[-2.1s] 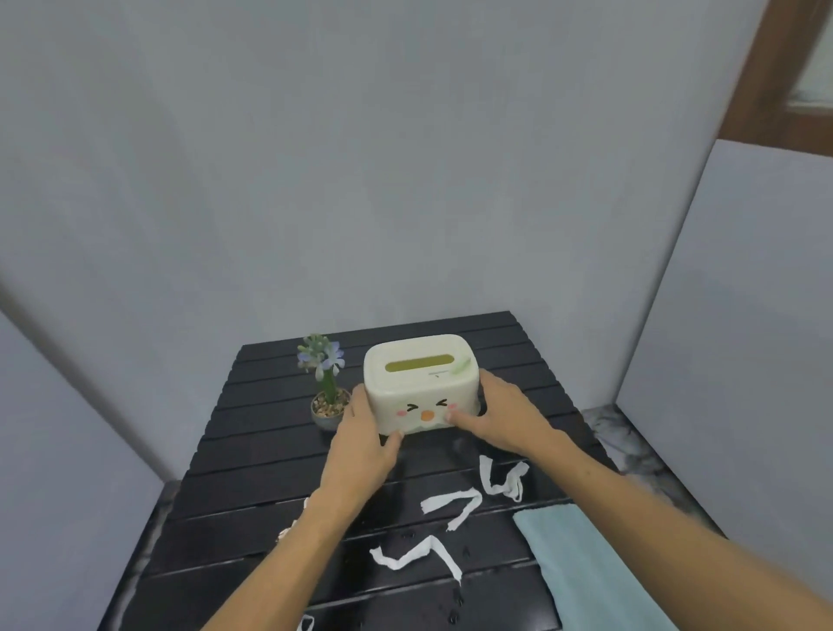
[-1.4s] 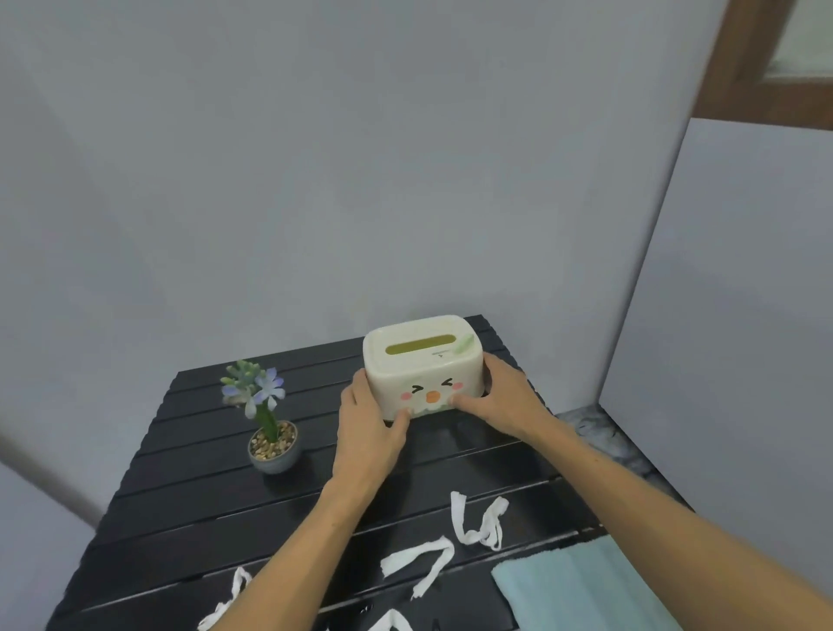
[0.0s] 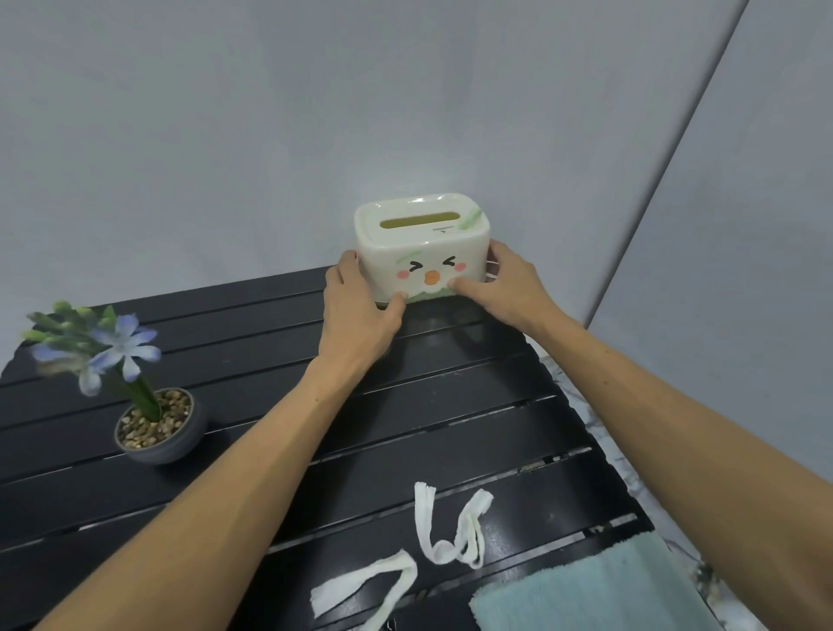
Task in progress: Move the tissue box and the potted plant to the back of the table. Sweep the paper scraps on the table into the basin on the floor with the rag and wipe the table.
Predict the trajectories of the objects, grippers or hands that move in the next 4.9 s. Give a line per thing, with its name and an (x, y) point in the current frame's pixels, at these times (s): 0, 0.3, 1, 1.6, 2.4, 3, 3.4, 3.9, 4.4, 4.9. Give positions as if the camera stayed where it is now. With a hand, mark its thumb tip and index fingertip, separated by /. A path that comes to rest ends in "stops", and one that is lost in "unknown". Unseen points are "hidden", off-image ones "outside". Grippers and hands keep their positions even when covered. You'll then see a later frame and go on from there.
small potted plant with blue flowers: (141, 393) (141, 393) (141, 393) (170, 373) (314, 267) stops
left hand: (404, 293)/(359, 251) (397, 323)/(354, 282) (164, 499)/(114, 437) (211, 427)/(152, 375) (338, 316)/(299, 272) (345, 317)/(298, 269) (325, 354)/(277, 310) (298, 437)/(251, 379) outside outside
right hand: (451, 284)/(469, 250) (457, 302)/(491, 268) (280, 444)/(320, 369) (289, 439)/(328, 366) (354, 369)/(379, 314) (357, 366)/(384, 313) (359, 374)/(390, 322) (348, 428)/(391, 359) outside/(474, 593) outside

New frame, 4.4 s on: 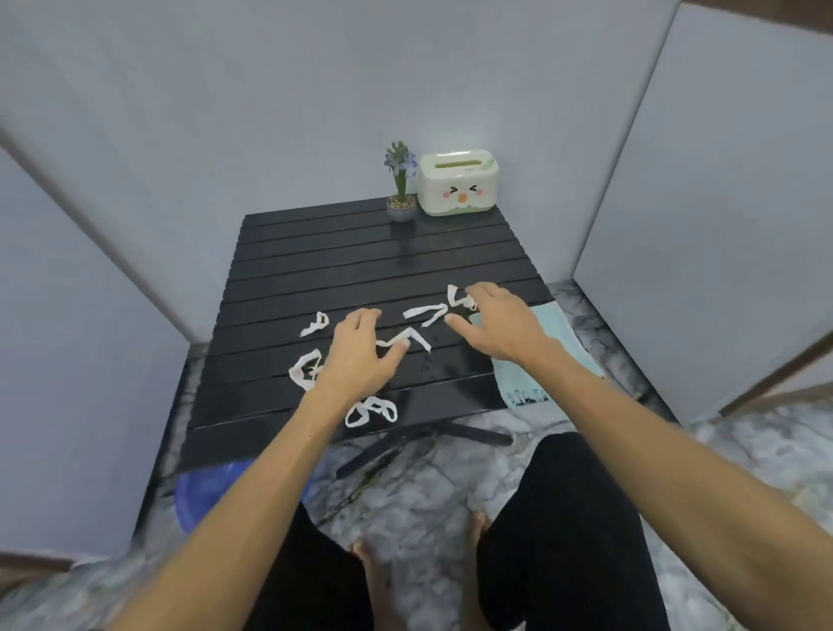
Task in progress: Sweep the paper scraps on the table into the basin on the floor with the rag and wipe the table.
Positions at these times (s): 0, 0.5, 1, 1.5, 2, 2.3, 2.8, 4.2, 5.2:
light blue rag: (544, 358) (544, 358) (539, 347) (472, 363) (434, 357) (472, 331) (512, 341) (425, 340) (471, 281)
zigzag white paper scrap: (407, 337) (407, 337) (407, 337) (385, 341) (349, 357) (349, 357) (349, 357) (349, 357) hidden
left hand: (404, 340)/(376, 313) (444, 400)/(411, 367) (443, 406)/(413, 376) (386, 418)/(356, 380) (339, 432)/(289, 400) (341, 427)/(292, 398) (340, 428)/(291, 397) (338, 429)/(294, 394) (313, 427)/(271, 385)
right hand: (450, 315)/(470, 295) (493, 353)/(518, 327) (501, 352)/(517, 323) (438, 365)/(447, 338) (424, 349)/(420, 376) (484, 313)/(467, 337) (475, 335)/(482, 342) (399, 342)/(388, 326) (473, 272)/(463, 293)

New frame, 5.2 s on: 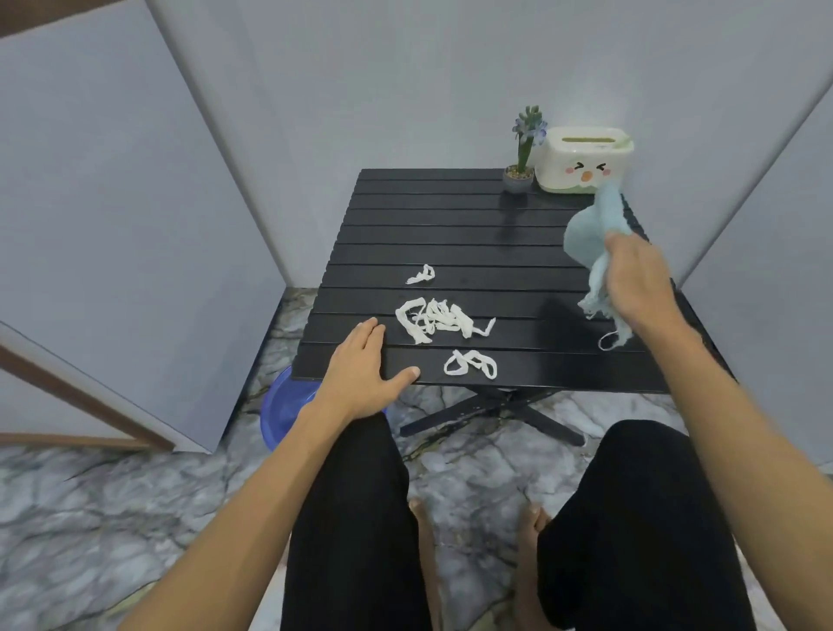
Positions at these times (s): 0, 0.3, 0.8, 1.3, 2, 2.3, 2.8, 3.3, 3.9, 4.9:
light blue rag: (597, 254) (564, 323) (511, 344) (403, 297) (495, 279) (446, 263) (392, 293) (444, 302) (441, 332) (314, 296)
large tangled white paper scrap: (416, 320) (416, 320) (416, 320) (368, 301) (380, 299) (380, 299) (362, 314) (367, 315) (362, 313) hidden
small curled white paper scrap: (422, 275) (422, 275) (422, 275) (369, 268) (384, 262) (380, 262) hidden hidden hidden hidden
looped white paper scrap: (470, 364) (470, 364) (452, 363) (426, 346) (391, 324) (391, 324) (388, 333) (378, 342) (374, 341) hidden
left hand: (415, 366)/(378, 320) (394, 354)/(366, 314) (386, 348)/(360, 314) (371, 346)/(349, 309) (380, 344)/(350, 309) (365, 339)/(340, 308) (321, 332)/(302, 316) (295, 339)/(287, 324) (289, 337)/(278, 323) (294, 379)/(282, 369)
right hand: (615, 237)/(596, 260) (538, 330)/(543, 302) (480, 332)/(499, 310) (404, 276)/(389, 297) (467, 271)/(470, 255) (425, 255)/(415, 246) (374, 285)/(360, 284) (458, 286)/(451, 325) (398, 326)/(410, 302) (274, 270)/(284, 290)

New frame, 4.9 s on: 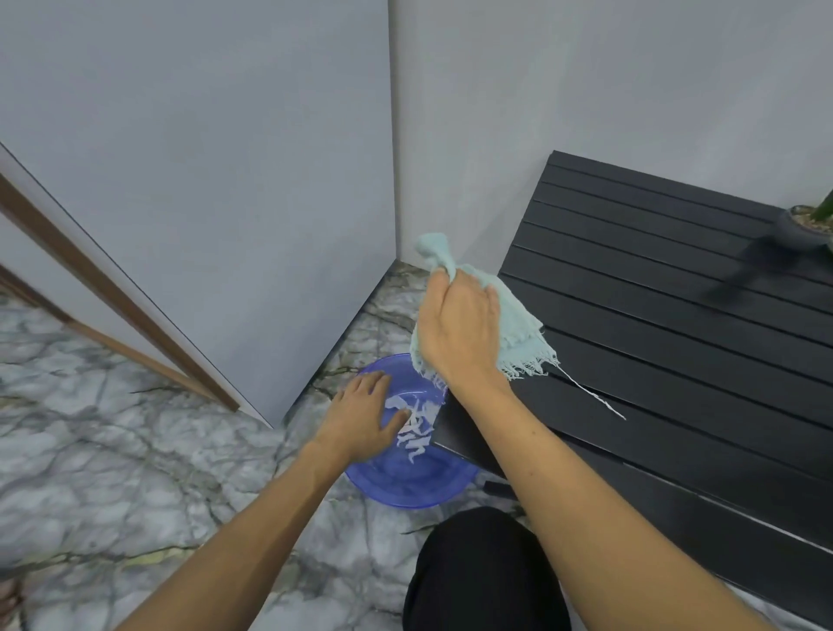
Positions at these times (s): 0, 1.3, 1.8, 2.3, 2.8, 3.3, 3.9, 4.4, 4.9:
light blue rag: (482, 319) (666, 426) (635, 380) (672, 405) (681, 441) (694, 420) (823, 474) outside outside
left hand: (407, 408)/(387, 378) (536, 381)/(514, 328) (547, 384)/(517, 327) (547, 384)/(516, 329) (594, 383)/(555, 331) (604, 397)/(574, 336) (604, 398)/(571, 338) (714, 444)/(673, 374) (769, 465)/(721, 392)
right hand: (446, 268)/(438, 293) (628, 455)/(604, 370) (597, 385)/(590, 334) (628, 369)/(652, 335) (662, 421)/(658, 361) (659, 388)/(700, 350) (778, 438)/(814, 397) outside outside

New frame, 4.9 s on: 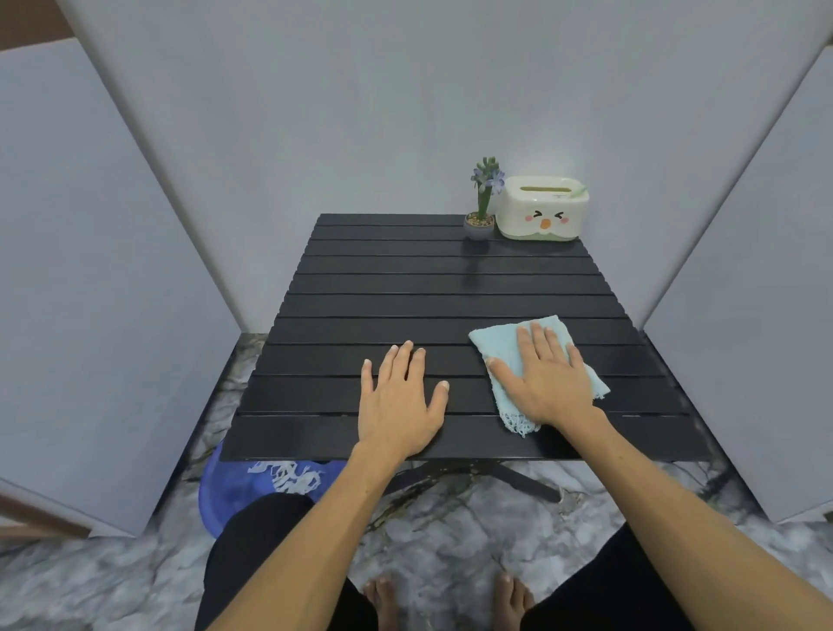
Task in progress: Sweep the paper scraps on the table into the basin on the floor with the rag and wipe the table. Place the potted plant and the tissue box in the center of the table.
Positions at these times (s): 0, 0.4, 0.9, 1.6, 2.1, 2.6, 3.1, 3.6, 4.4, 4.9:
light blue rag: (538, 371) (518, 336) (518, 370) (522, 385) (546, 409) (597, 401) (623, 400) (622, 400) (603, 377) (603, 377)
left hand: (441, 379)/(418, 346) (441, 379)/(418, 345) (439, 379)/(418, 345) (440, 381)/(419, 348) (441, 385)/(420, 350) (441, 384)/(420, 353) (442, 385)/(420, 355) (443, 385)/(422, 353) (454, 361)/(440, 323) (470, 270)/(456, 241)
right hand: (496, 358)/(527, 325) (481, 319)/(507, 296) (486, 370)/(497, 330) (485, 379)/(502, 342) (507, 400)/(532, 358) (554, 389)/(586, 357) (583, 387)/(613, 358) (581, 385)/(608, 356) (528, 351)/(540, 317) (495, 272)/(509, 245)

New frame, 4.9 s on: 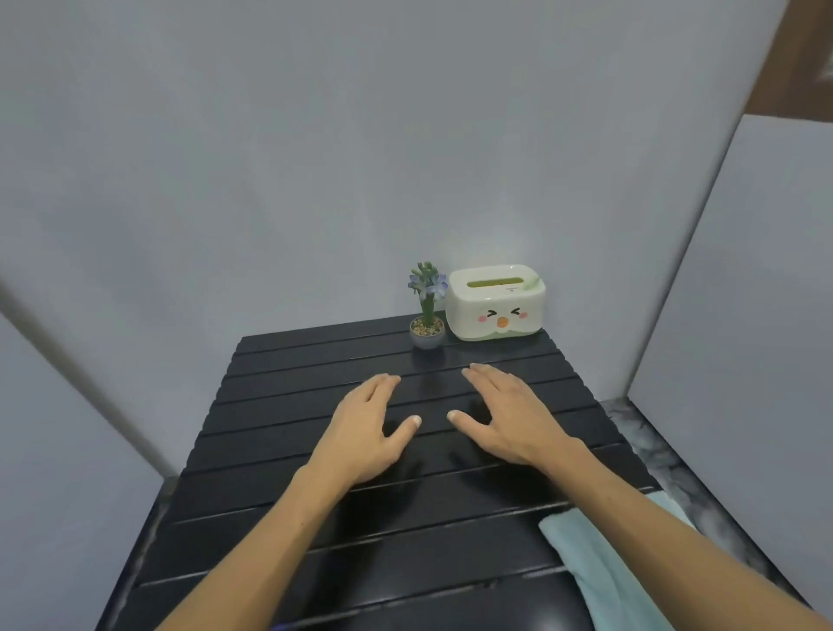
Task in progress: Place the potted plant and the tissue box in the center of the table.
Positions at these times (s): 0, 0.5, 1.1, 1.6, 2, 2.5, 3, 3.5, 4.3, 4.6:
small potted plant with blue flowers: (427, 310) (427, 310) (429, 310) (426, 308) (421, 317) (338, 371) (319, 386) (325, 382) stops
left hand: (419, 414)/(398, 371) (436, 353)/(404, 317) (428, 345)/(407, 323) (444, 340)/(418, 318) (439, 350)/(412, 329) (359, 408)/(333, 380) (342, 424)/(317, 393) (344, 420)/(320, 390) (388, 457)/(348, 415) (471, 393)/(427, 349)
right hand: (452, 409)/(464, 364) (445, 397)/(454, 360) (443, 400)/(452, 363) (442, 400)/(451, 362) (441, 399)/(452, 361) (425, 416)/(437, 377) (409, 429)/(422, 386) (410, 429)/(422, 387) (461, 405)/(481, 360) (505, 360)/(532, 325)

